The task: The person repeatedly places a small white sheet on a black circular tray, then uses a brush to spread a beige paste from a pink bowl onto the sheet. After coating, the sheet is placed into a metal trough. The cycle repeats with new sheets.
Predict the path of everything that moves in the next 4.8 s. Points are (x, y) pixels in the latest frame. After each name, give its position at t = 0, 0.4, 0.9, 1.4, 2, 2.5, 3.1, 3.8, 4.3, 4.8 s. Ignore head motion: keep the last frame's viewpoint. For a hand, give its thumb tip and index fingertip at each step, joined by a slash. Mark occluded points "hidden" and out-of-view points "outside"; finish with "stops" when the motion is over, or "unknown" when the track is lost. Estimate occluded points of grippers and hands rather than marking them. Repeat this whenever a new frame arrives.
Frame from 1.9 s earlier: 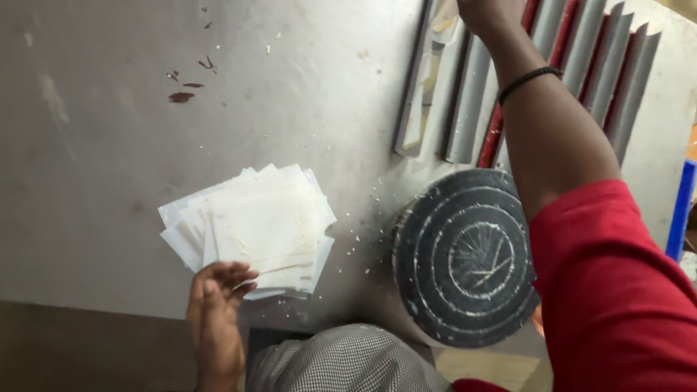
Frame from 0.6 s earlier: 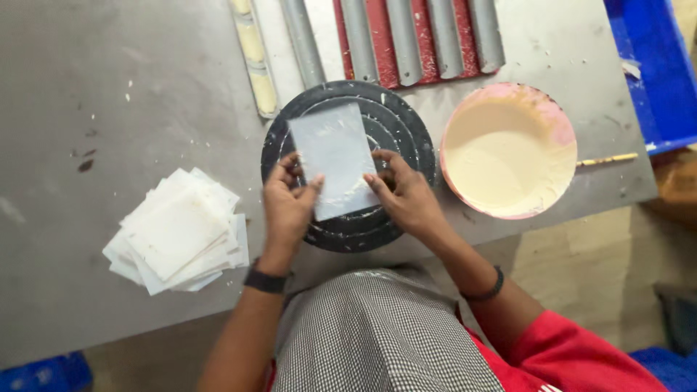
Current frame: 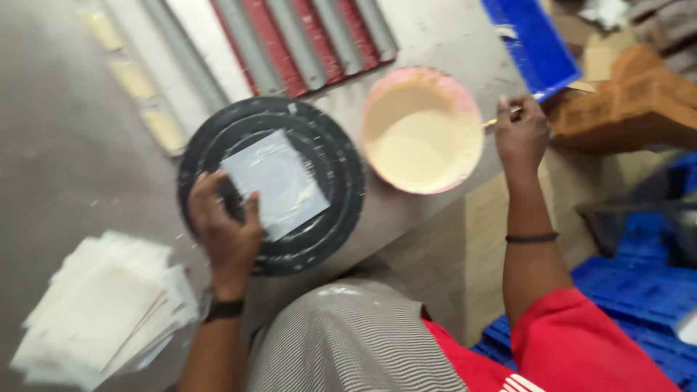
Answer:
wooden-handled brush: (503, 118) (498, 108) (467, 119) (504, 132) (356, 153) (286, 162) (360, 92) (503, 128) (317, 146) (286, 146)
small translucent white sheet: (276, 184) (261, 190) (272, 185) (277, 184) (286, 178) (291, 175) (288, 173) (273, 182) (284, 172) (290, 170)
left hand: (253, 194)/(224, 172) (234, 199)/(216, 190) (245, 196)/(229, 182) (255, 197)/(241, 186) (293, 221)/(232, 162) (306, 219)/(243, 159) (308, 220)/(241, 168) (279, 221)/(231, 162) (306, 224)/(236, 167) (315, 217)/(245, 165)
right hand: (493, 103)/(503, 108) (476, 117)/(476, 133) (434, 140)/(434, 136) (462, 124)/(461, 111) (321, 173)/(319, 167) (285, 167)/(288, 164) (335, 97)/(336, 87) (470, 116)/(469, 104) (293, 163)/(294, 152) (289, 153)/(290, 149)

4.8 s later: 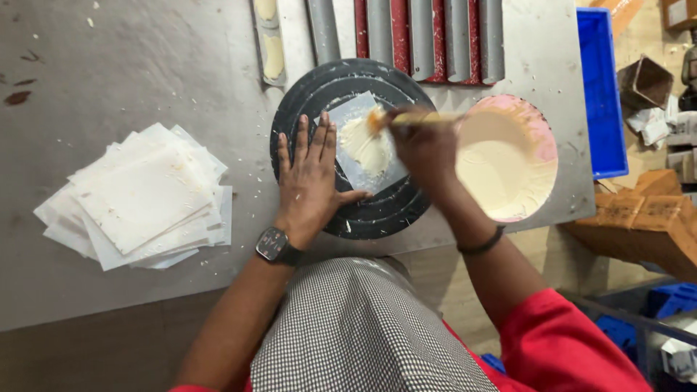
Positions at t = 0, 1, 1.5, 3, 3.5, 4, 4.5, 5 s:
wooden-handled brush: (416, 119) (567, 155) (581, 195) (416, 150) (453, 159) (613, 172) (550, 195) (563, 197)
small translucent white sheet: (366, 144) (359, 148) (347, 152) (357, 148) (356, 148) (346, 151) (337, 149) (357, 147)
left hand: (370, 197)/(328, 121) (352, 194)/(318, 117) (338, 175)/(316, 109) (357, 199)/(321, 117) (347, 203)/(316, 113) (308, 145)/(288, 112) (298, 135)/(289, 122) (317, 109)/(321, 105)
right hand: (380, 128)/(383, 124) (501, 150)/(502, 145) (531, 170)/(540, 161) (380, 150)/(382, 144) (397, 137)/(399, 131) (605, 158)/(587, 172) (555, 180)/(554, 186) (393, 193)/(399, 180)

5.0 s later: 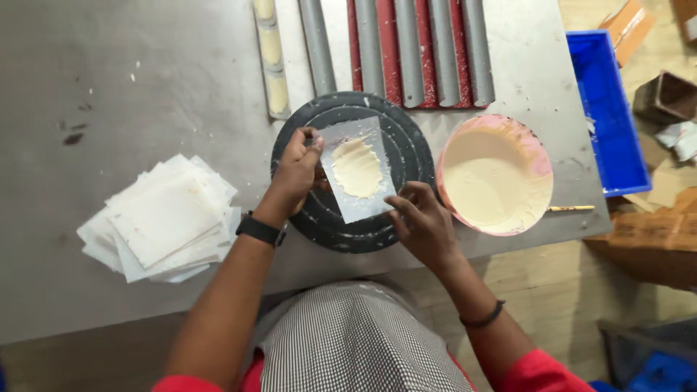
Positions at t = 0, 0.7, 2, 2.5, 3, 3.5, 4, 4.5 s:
small translucent white sheet: (356, 169) (331, 191) outside outside hidden hidden hidden hidden
small translucent white sheet: (163, 217) (163, 217) (163, 217) (163, 217) (178, 208) (128, 191) (354, 174) (363, 178)
left hand: (319, 137)/(324, 134) (322, 192)/(326, 171) (352, 194)/(351, 182) (314, 184)/(311, 172) (192, 219)/(169, 191) (82, 188)/(74, 186) (321, 185)/(299, 155) (340, 179)/(320, 149)
right hand: (390, 209)/(394, 197) (356, 181)/(357, 167) outside outside (365, 194)/(374, 169) (340, 196)/(346, 172) (373, 180)/(388, 154) (546, 170)/(549, 179)

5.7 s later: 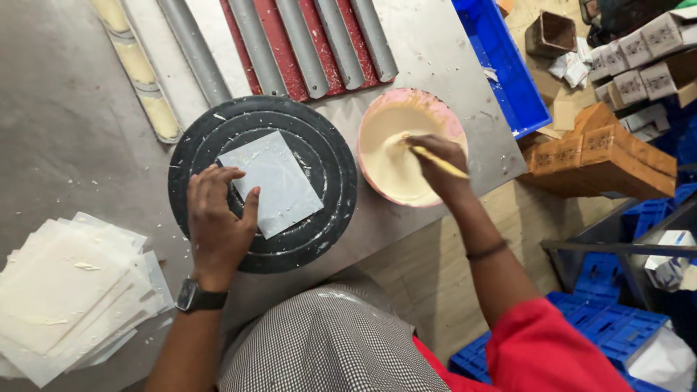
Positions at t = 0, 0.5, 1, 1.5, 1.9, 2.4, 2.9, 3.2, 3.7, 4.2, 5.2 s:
wooden-handled brush: (431, 158) (458, 139) (311, 150) (315, 100) (414, 156) (481, 147) (276, 158) (272, 171) (292, 179) (447, 132) (383, 133)
small translucent white sheet: (270, 184) (273, 182) (268, 182) (268, 179) (270, 179) (271, 174) (259, 175) (257, 176) (259, 175) (260, 178) (269, 181)
left hand: (255, 191)/(238, 175) (265, 202)/(221, 159) (295, 218)/(232, 166) (300, 218)/(236, 167) (285, 241)/(229, 196) (272, 217)/(225, 153) (292, 221)/(229, 162) (295, 218)/(231, 163) (293, 219)/(226, 164) (285, 231)/(214, 184) (277, 228)/(212, 158)
right hand: (415, 153)/(413, 143) (425, 143)/(418, 137) (286, 173)/(282, 170) (300, 121)/(298, 111) (407, 162)/(403, 155) (458, 136)/(453, 129) (265, 162)/(266, 154) (272, 158)/(269, 153) (289, 171)/(285, 167) (394, 144)/(397, 138) (339, 151)/(338, 145)

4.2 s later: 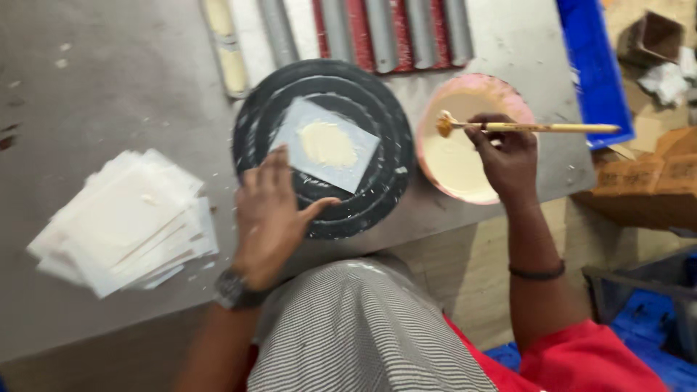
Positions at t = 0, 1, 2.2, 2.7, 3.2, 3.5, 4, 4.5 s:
wooden-handled brush: (528, 127) (459, 118) (409, 120) (500, 134) (565, 153) (448, 130) (357, 130) (374, 145)
left hand: (337, 201)/(278, 144) (327, 198)/(279, 119) (335, 197)/(284, 122) (325, 186)/(277, 124) (323, 189)/(290, 114) (331, 198)/(281, 119) (345, 196)/(291, 129) (342, 196)/(287, 127)
right hand: (461, 132)/(465, 126) (404, 131)/(404, 125) (362, 133)/(363, 129) (468, 146)/(471, 140) (535, 138)/(535, 129) (397, 136)/(398, 126) (337, 122)/(337, 117) (350, 142)/(351, 136)

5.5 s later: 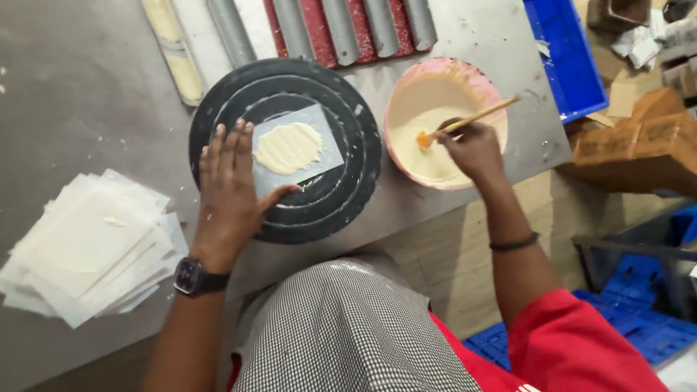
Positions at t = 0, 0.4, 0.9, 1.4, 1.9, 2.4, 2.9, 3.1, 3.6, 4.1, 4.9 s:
wooden-handled brush: (468, 120) (540, 133) (303, 146) (336, 136) (382, 133) (576, 86) (526, 121) stops
small translucent white sheet: (293, 149) (287, 154) (296, 150) (300, 149) (300, 148) (290, 152) (293, 150) (286, 157) (255, 183) (263, 178) (254, 16)
left hand: (297, 189)/(245, 125) (292, 193)/(245, 118) (313, 199)/(250, 128) (318, 197)/(251, 130) (308, 204)/(248, 130) (246, 142)/(232, 127) (250, 118)/(251, 112) (236, 126)/(252, 117) (214, 174)/(253, 154) (227, 175)/(251, 155) (272, 163)/(262, 154)
right hand: (440, 130)/(442, 123) (500, 120)/(503, 111) (290, 145)/(289, 137) (309, 140)/(308, 136) (338, 132)/(333, 126) (554, 81)/(549, 90) (426, 166)/(431, 148) (322, 198)/(320, 187) (279, 170)/(274, 152) (270, 218)/(289, 191) (261, 14)/(277, 18)

